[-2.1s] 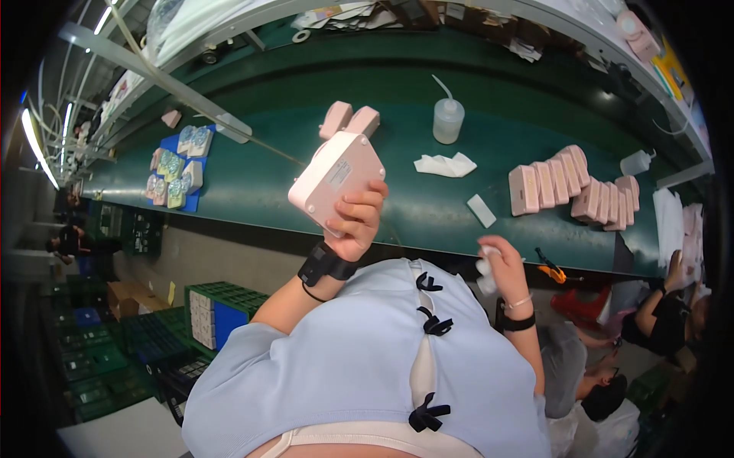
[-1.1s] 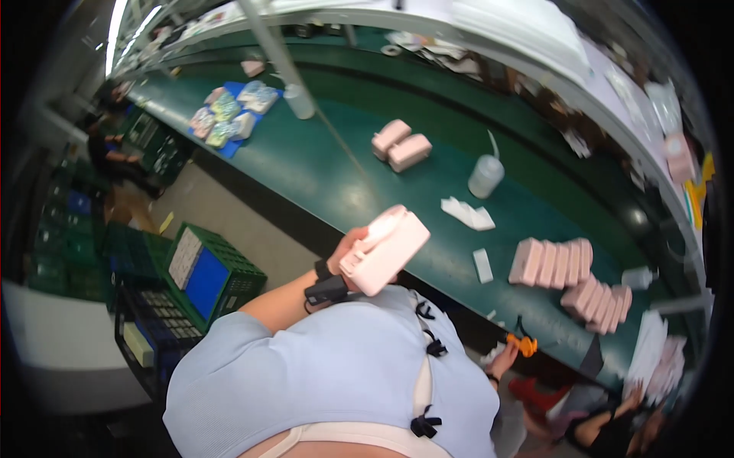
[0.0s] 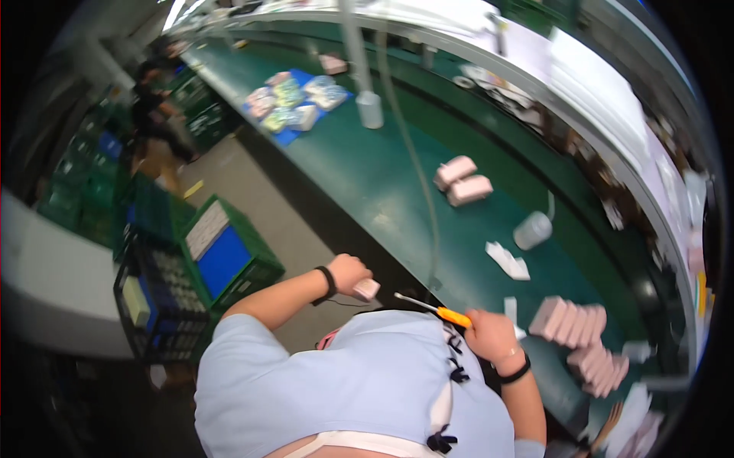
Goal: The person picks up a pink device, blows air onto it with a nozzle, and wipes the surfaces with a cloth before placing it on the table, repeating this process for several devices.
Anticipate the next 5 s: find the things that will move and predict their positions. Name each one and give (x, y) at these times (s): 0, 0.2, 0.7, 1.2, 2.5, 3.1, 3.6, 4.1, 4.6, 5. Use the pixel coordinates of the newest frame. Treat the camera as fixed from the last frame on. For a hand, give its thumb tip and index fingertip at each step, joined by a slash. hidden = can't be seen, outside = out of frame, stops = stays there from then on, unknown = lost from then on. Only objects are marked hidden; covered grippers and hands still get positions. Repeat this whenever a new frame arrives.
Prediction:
pink device: (366, 287) (355, 282) (432, 260) (531, 289) (537, 302) stops
pink device: (469, 190) (469, 190) (469, 190) (469, 190) (469, 190) (472, 184) (482, 220) (415, 250) (369, 270) (363, 291)
orange air nozzle: (452, 316) (461, 305) (501, 326) (496, 405) (502, 394) (501, 375) (517, 350) (493, 313) (463, 305) (475, 299)
white wiping cloth: (518, 332) (512, 326) hidden hidden hidden hidden hidden (543, 343) (527, 311) (522, 308)
crumpled white tissue: (507, 261) (507, 261) (507, 261) (507, 261) (497, 251) (491, 221) stops
flat white rectangular pad: (510, 309) (510, 309) (510, 309) hidden (508, 293) (481, 243) stops
left hand: (355, 291)/(365, 278) (349, 275)/(361, 267) (421, 248)/(429, 249) (530, 297)/(523, 269) (498, 291)/(512, 283) (464, 200)/(463, 174) (476, 211)/(471, 210) (404, 234)/(402, 234) (373, 270)/(364, 248) (359, 272)/(367, 273)
right hand: (473, 326)/(471, 322) (469, 319)/(465, 314) (480, 348)/(479, 333) (462, 415)/(478, 403) (472, 407)/(485, 399) (478, 394)/(491, 383) (501, 375)/(510, 357) (503, 333)/(504, 325) (477, 322)/(477, 316) (491, 310)/(490, 303)

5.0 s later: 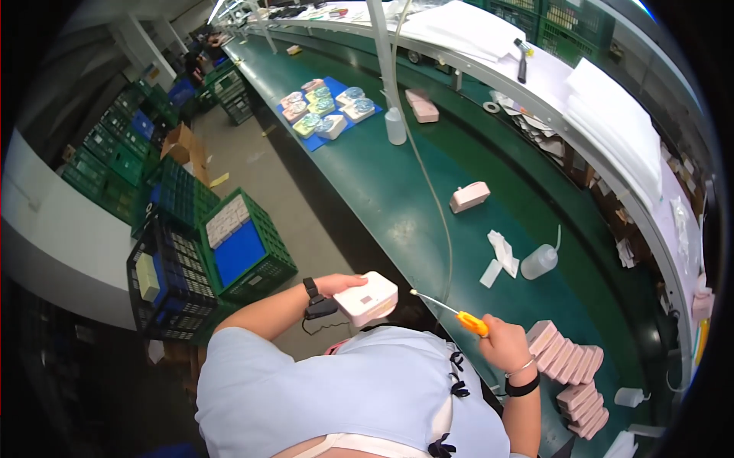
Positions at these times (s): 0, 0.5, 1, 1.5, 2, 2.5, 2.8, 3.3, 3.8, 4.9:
pink device: (367, 299) (348, 273) (353, 259) (417, 255) (480, 297) (504, 313) (502, 311) (510, 326) (517, 329) (547, 331)
orange air nozzle: (470, 322) (452, 314) (447, 320) (503, 365) (493, 419) (505, 419) (498, 420) stops
white wiping cloth: (517, 340) (511, 335) hidden hidden hidden (471, 418) (464, 413) (451, 426) (451, 421) (559, 439)
left hand: (367, 281)/(376, 283) (343, 267)/(367, 271) (352, 257)/(337, 226) (399, 271)/(410, 272) (477, 278)/(484, 281) (498, 298)/(503, 320) (489, 303)/(497, 312) (502, 314)/(504, 328) (507, 347)/(508, 322) (561, 400)/(566, 381)
right hand: (486, 336)/(486, 330) (466, 335)/(465, 327) (464, 341)/(463, 333) (490, 389)/(496, 370) (476, 418)/(490, 413) (494, 408)/(497, 411) (491, 406)/(494, 409) (474, 420)/(480, 421) (474, 421)/(480, 431) (585, 421)/(582, 422)

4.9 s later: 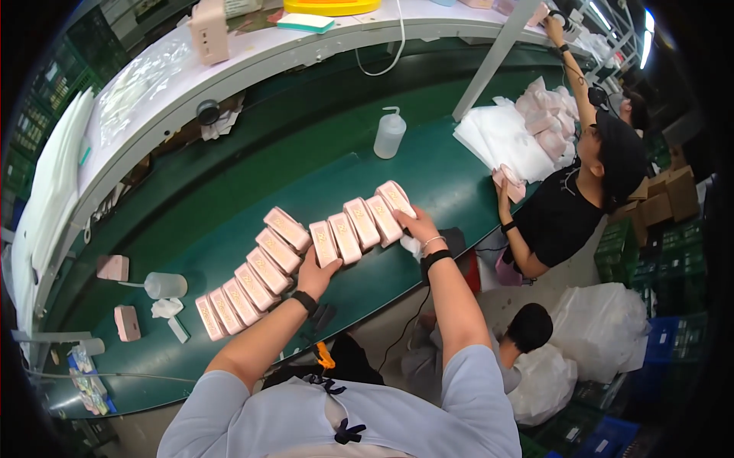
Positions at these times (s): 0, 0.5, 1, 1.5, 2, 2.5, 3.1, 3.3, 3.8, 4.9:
pink device: (226, 310) (226, 310) (226, 310) (226, 310) (226, 310) (226, 310) (228, 307) (257, 282) (286, 248) (286, 248)
pink device: (210, 317) (210, 317) (210, 317) (210, 317) (210, 317) (210, 317) (211, 317) (236, 290) (267, 257) (267, 257)
white wiping cloth: (411, 245) (455, 209) (474, 208) (321, 258) (377, 259) (381, 281) (288, 325) (313, 307) (348, 316) hidden
bunch of five pink devices: (361, 224) (416, 184) (435, 177) stops
bunch of four pink devices: (273, 254) (273, 254) (273, 254) (271, 257) (341, 235) (361, 216) stops
bunch of three pink devices: (227, 309) (227, 309) (227, 309) (227, 309) (227, 309) (227, 309) (230, 306) (258, 281) (287, 249) (287, 249)
pink device: (116, 268) (116, 268) (116, 268) (116, 268) (116, 268) (116, 268) (116, 268) (116, 268) (116, 268) (198, 202)
left hand: (339, 259)/(322, 243) (400, 219)/(386, 201) (316, 289)/(303, 252) (274, 312)/(253, 258) (316, 276)/(319, 226) (315, 304)/(299, 261) (247, 334)/(213, 308) (266, 311)/(235, 283) (290, 310)/(273, 288) (199, 203)/(207, 201)
right hand: (396, 210)/(403, 205) (446, 177)/(450, 179) (481, 179)/(487, 176) (288, 247)/(290, 230) (362, 234)/(370, 218) (383, 260)/(388, 252) (257, 320)/(260, 286) (283, 294)/(287, 264) (339, 303)/(339, 282) (339, 358)/(340, 343)

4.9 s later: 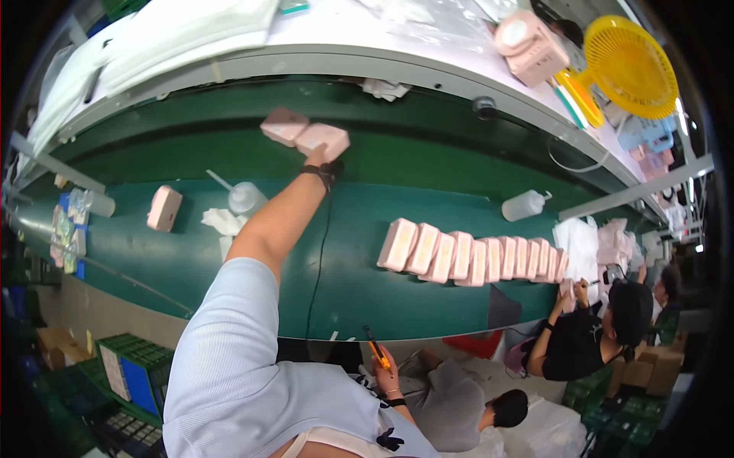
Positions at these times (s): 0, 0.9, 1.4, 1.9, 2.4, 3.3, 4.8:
orange air nozzle: (378, 354) (378, 354) (378, 354) (378, 354) (378, 354) (274, 383) (228, 374)
white wiping cloth: hidden (315, 290) (360, 170) (302, 263) (363, 374) hidden (267, 326)
pink device: (323, 141) (189, 225) (182, 213) stops
pink device: (284, 126) (284, 126) (346, 127) (266, 190) (208, 301) (169, 379) (184, 406)
left hand: (324, 142)/(329, 144) (188, 242)/(203, 234) (190, 246)/(209, 245) (239, 256)/(263, 252) (240, 274)/(279, 296) (171, 359)/(194, 357) (197, 399)/(194, 377)
right hand: (370, 358)/(377, 346) (322, 245)/(322, 238) (367, 134)/(367, 145) (316, 233)/(325, 223) (369, 356)/(379, 351) (290, 386)/(284, 379) (248, 372)/(250, 356)

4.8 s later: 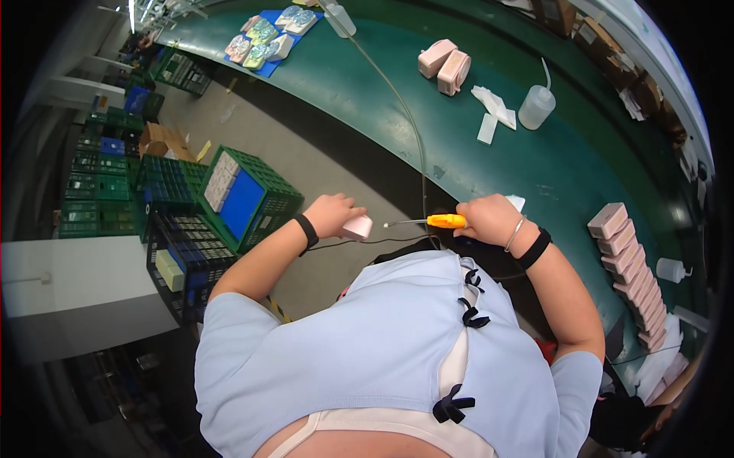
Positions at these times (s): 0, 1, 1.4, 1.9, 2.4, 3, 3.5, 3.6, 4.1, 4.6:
orange air nozzle: (445, 221) (489, 241) (551, 292) (547, 294) (562, 290) stops
white wiping cloth: (515, 203) hidden hidden (518, 297) (530, 197) (546, 205) (537, 248) (528, 260) (531, 258) (534, 242)
pink device: (357, 227) (344, 192) (394, 187) (463, 188) (518, 190) (536, 193) (546, 190) (548, 195) (542, 197) (529, 169)
left hand: (345, 235)/(363, 212) (344, 192)/(329, 172) (388, 205)/(373, 159) (442, 195)/(453, 164) (497, 196)/(517, 179) (511, 197)/(542, 172) (521, 199)/(549, 154) (520, 202)/(553, 157) (500, 219)/(540, 173) (504, 196)/(523, 162)
right hand: (457, 234)/(472, 221) (481, 255)/(488, 243) (543, 281)/(547, 282) (539, 281)/(536, 283) (519, 215)/(531, 208) (546, 199)/(564, 181) (535, 225)/(559, 201) (531, 223)/(553, 196) (528, 232)/(556, 198) (529, 220)/(549, 194)

